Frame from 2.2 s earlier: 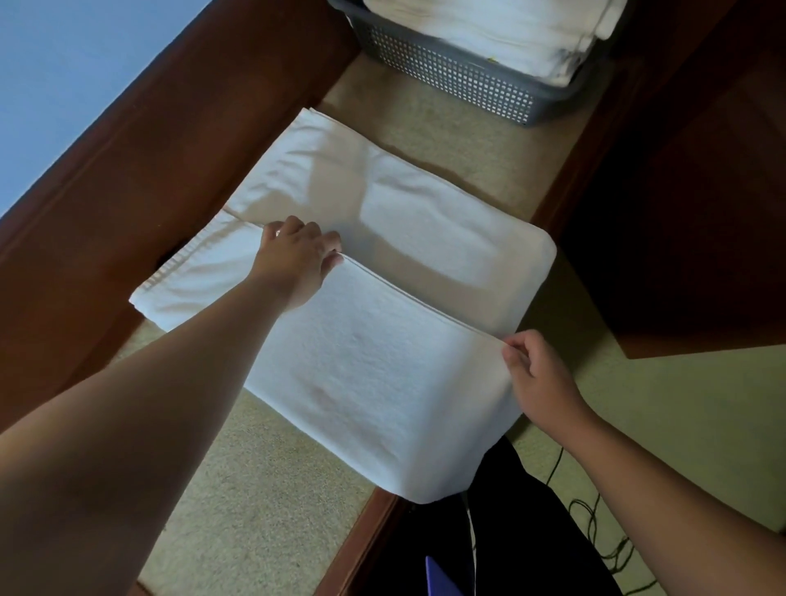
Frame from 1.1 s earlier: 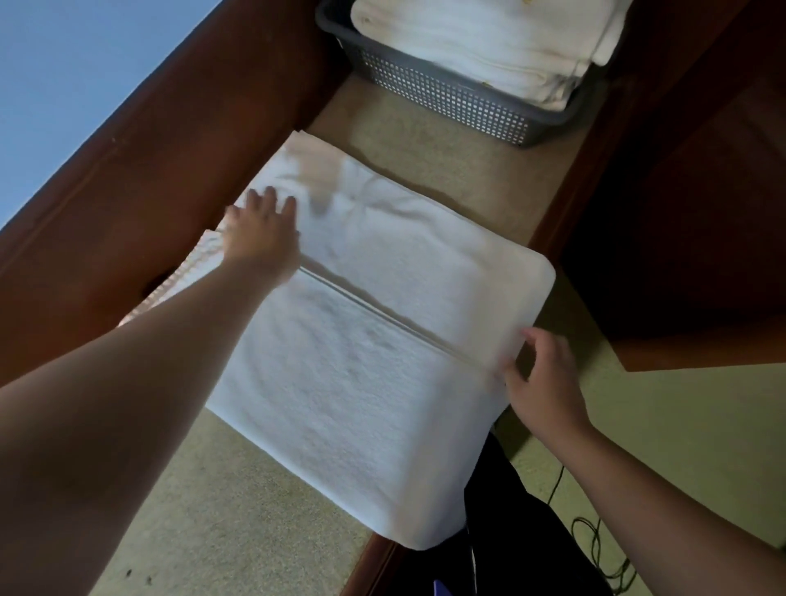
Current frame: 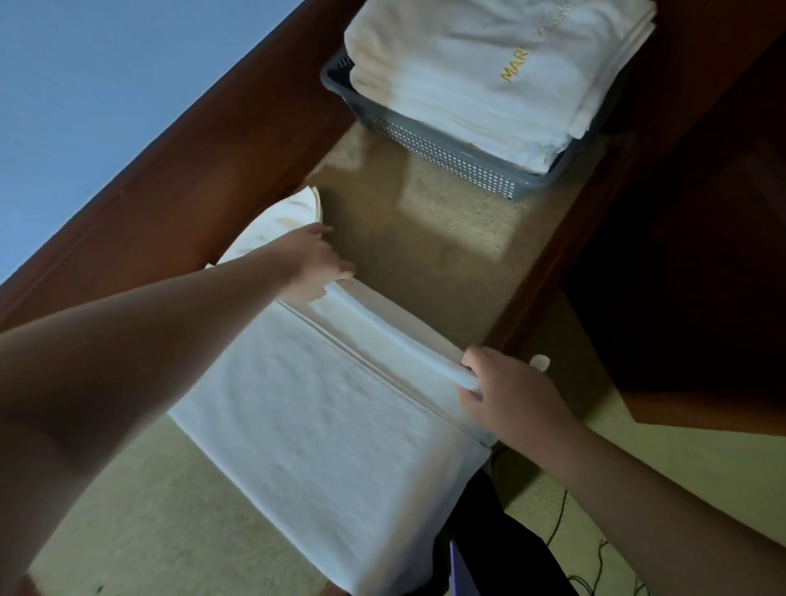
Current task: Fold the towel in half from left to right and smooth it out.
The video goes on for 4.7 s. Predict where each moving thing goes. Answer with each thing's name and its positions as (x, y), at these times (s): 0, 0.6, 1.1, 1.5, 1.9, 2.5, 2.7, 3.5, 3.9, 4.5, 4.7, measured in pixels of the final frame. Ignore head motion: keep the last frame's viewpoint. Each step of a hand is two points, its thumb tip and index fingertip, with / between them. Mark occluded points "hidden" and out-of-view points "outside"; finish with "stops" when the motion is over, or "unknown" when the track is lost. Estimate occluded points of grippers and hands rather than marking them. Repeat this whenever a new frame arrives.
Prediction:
white hotel towel with gold lettering: (338, 393) (302, 426) (292, 436) (293, 431) (294, 424) (288, 422) (289, 426) (298, 428) (306, 425) (296, 415) (299, 412)
left hand: (320, 281)/(335, 274) (191, 335)/(205, 325) (158, 396)/(171, 380) (154, 350)/(154, 363) (165, 351)/(168, 352) (186, 372)/(184, 385) (210, 399)/(212, 417) (274, 483)/(270, 495) (308, 428)/(237, 441) (327, 425)/(233, 443) (321, 426)/(229, 444)
right hand: (459, 382)/(462, 369) (418, 507)/(423, 501) (375, 573)/(361, 563) (361, 563)/(355, 554) (361, 562)/(356, 547) (357, 593)/(344, 560) (349, 584)/(349, 554) (319, 434)/(297, 398) (262, 381)/(245, 349) (162, 389)/(166, 319) (153, 389)/(162, 322)

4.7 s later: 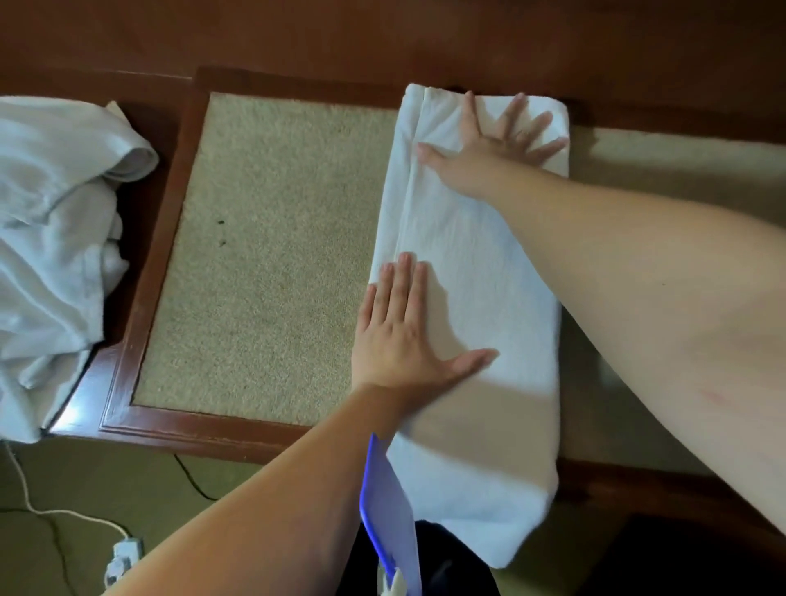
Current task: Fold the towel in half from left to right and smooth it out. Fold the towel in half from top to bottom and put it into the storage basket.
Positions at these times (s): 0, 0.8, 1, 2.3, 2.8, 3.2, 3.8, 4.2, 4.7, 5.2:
white hotel towel with gold lettering: (473, 307) (465, 347) (466, 367) (560, 370) (487, 238) (474, 215) (475, 201) (475, 185) (482, 187) (480, 200)
left hand: (491, 346)/(411, 259) (409, 493)/(350, 471) (400, 502)/(361, 508) (400, 466)/(414, 402) (421, 99)/(406, 159) (424, 59)/(411, 99) (483, 159)/(462, 114) (477, 170)/(455, 130) (468, 253)/(453, 201) (388, 324)/(413, 263)
right hand: (414, 145)/(470, 103) (520, 492)/(535, 488) (527, 503)/(533, 528) (768, 533)/(771, 408) (605, 138)/(618, 188) (563, 91)/(553, 124) (490, 160)/(507, 109) (488, 172)/(505, 127) (481, 240)/(502, 188) (564, 322)/(536, 263)

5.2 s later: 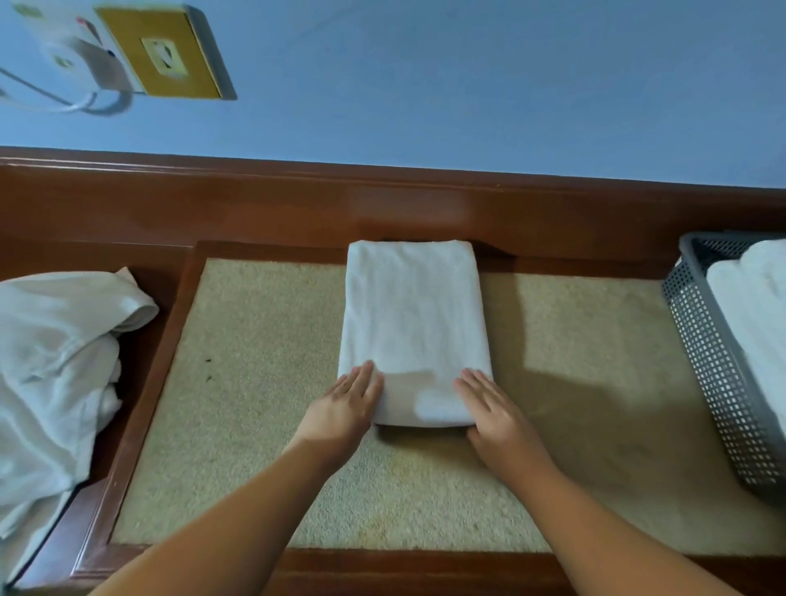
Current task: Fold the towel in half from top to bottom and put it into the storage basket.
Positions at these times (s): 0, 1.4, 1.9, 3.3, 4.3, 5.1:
white hotel towel with gold lettering: (415, 332) (425, 371) (426, 372) outside outside outside
left hand: (350, 438)/(368, 384) (389, 327)/(373, 345) (393, 439)/(364, 418) outside outside outside
right hand: (488, 424)/(461, 378) (481, 328)/(491, 329) (484, 417)/(490, 413) outside outside outside

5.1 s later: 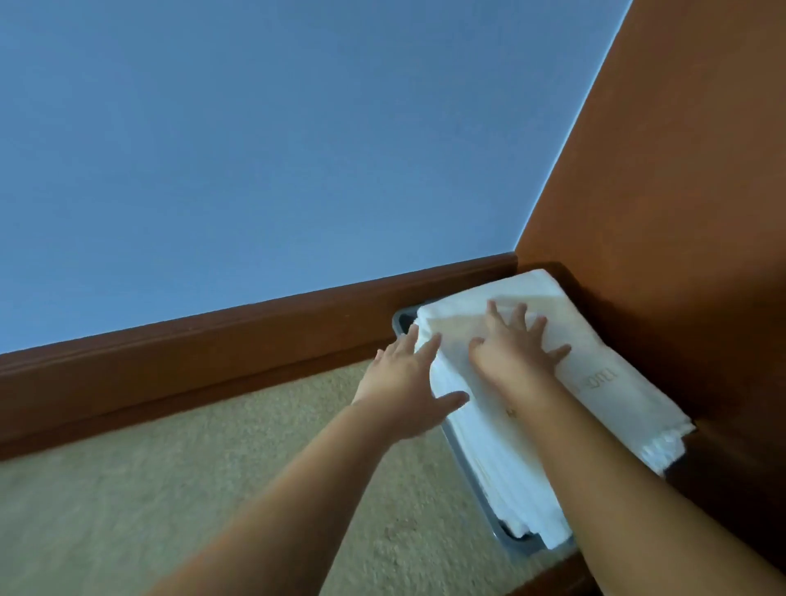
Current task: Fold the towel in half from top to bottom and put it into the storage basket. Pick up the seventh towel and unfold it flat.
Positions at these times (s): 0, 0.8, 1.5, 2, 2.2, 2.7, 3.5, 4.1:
right hand: (476, 334)/(491, 298) outside unknown

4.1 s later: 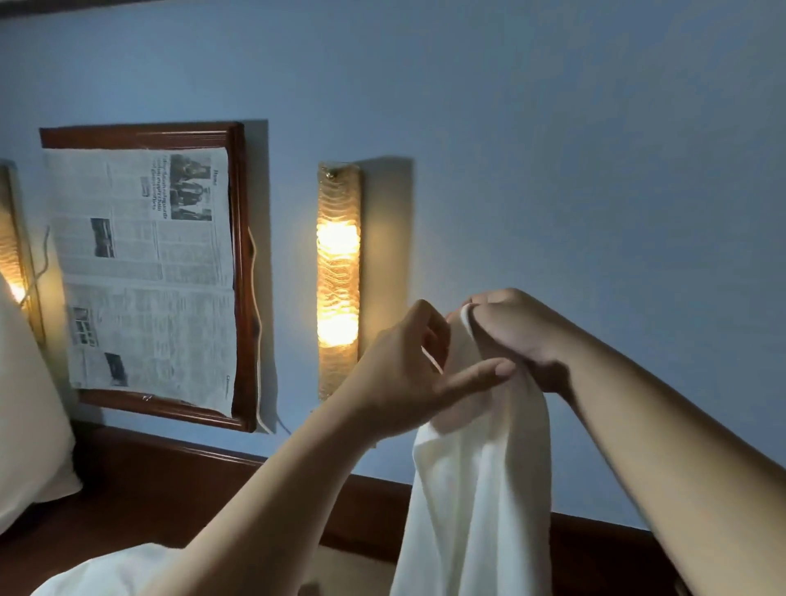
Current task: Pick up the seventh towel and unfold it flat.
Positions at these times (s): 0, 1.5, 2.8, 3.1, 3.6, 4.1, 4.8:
white hotel towel with gold lettering: (479, 492) outside hidden outside hidden outside outside
left hand: (504, 366)/(452, 347) (301, 238)/(285, 254) (516, 525)/(484, 530) (365, 585)/outside (598, 517)/(549, 498) (450, 543)/(477, 555) (356, 508)/(376, 507)
right hand: (466, 330)/(456, 340) (724, 537)/(776, 556) outside outside (689, 495)/(737, 542) outside/(660, 568) (785, 480)/outside

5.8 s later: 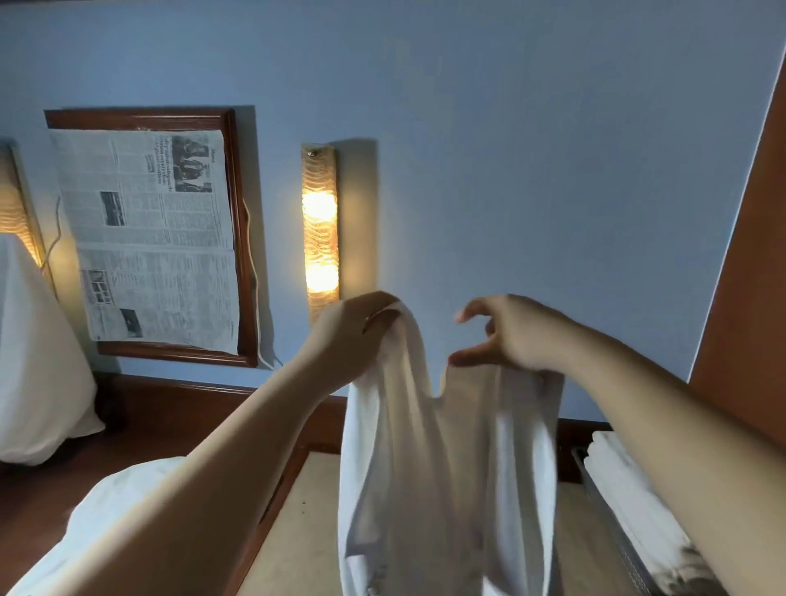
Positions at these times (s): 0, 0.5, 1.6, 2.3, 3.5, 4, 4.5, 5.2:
white hotel towel with gold lettering: (448, 479) (453, 469) (421, 507) (425, 516) (395, 516) (397, 478) (392, 475) (398, 467)
left hand: (386, 309)/(401, 303) (393, 345)/(403, 336) (369, 352)/(357, 359) (382, 352)/(371, 362) (402, 364)/(390, 373) (403, 363)/(393, 343) (416, 364)/(404, 355) (412, 361)/(410, 359)
right hand: (447, 361)/(458, 331) (479, 313)/(503, 328) (458, 345)/(460, 365) (461, 352)/(475, 373) (460, 399)/(447, 393) (453, 393)/(425, 380) (433, 388)/(416, 380) (414, 373)/(413, 374)

